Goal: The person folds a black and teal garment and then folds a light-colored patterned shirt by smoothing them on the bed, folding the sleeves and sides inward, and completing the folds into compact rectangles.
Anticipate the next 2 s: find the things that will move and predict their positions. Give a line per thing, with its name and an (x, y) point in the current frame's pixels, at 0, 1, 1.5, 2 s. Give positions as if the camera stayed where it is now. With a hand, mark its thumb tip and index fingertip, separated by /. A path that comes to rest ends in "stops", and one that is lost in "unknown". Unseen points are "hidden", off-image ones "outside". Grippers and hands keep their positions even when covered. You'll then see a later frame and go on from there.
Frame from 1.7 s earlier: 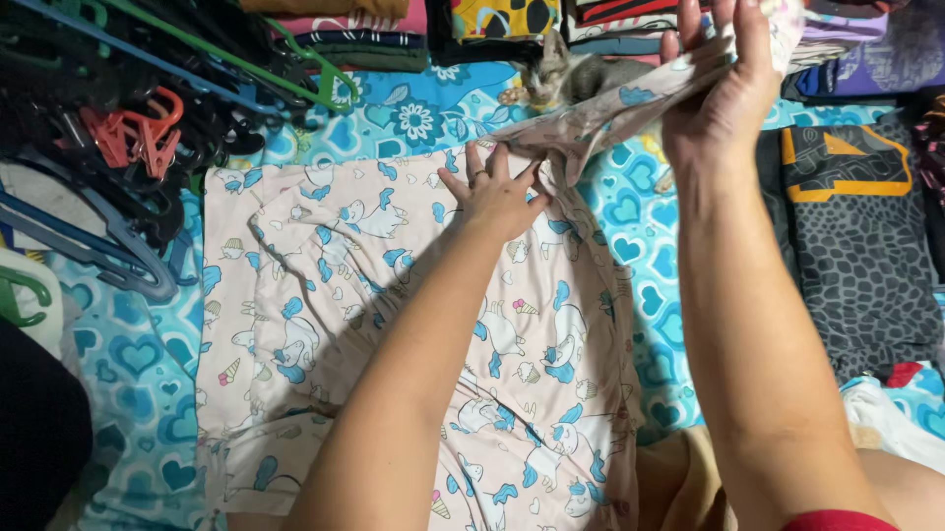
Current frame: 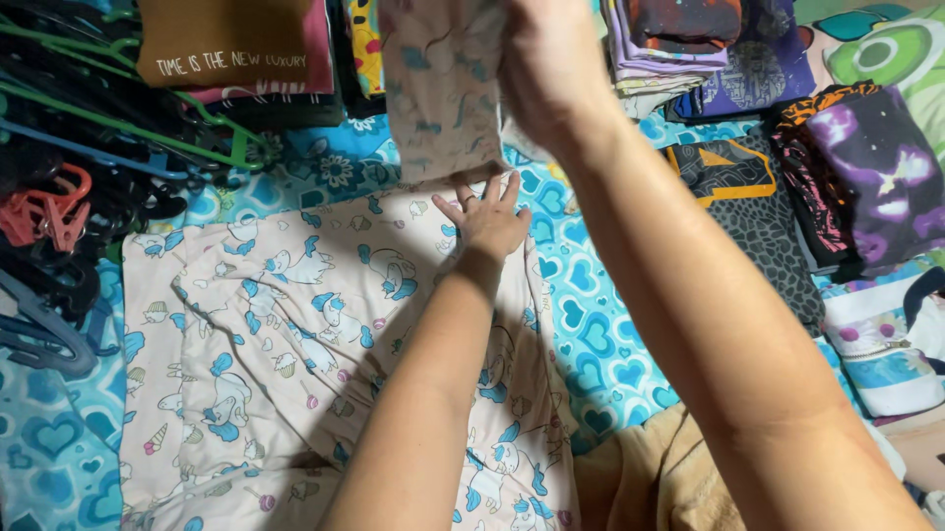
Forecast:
pale pink unicorn-print shirt: (347, 376) (344, 401) (336, 423) (344, 400)
left hand: (524, 211)/(513, 172) (268, 511)/(282, 418) outside outside
right hand: outside (360, 514)/(298, 507) outside/(326, 526) (558, 498)/(533, 473)

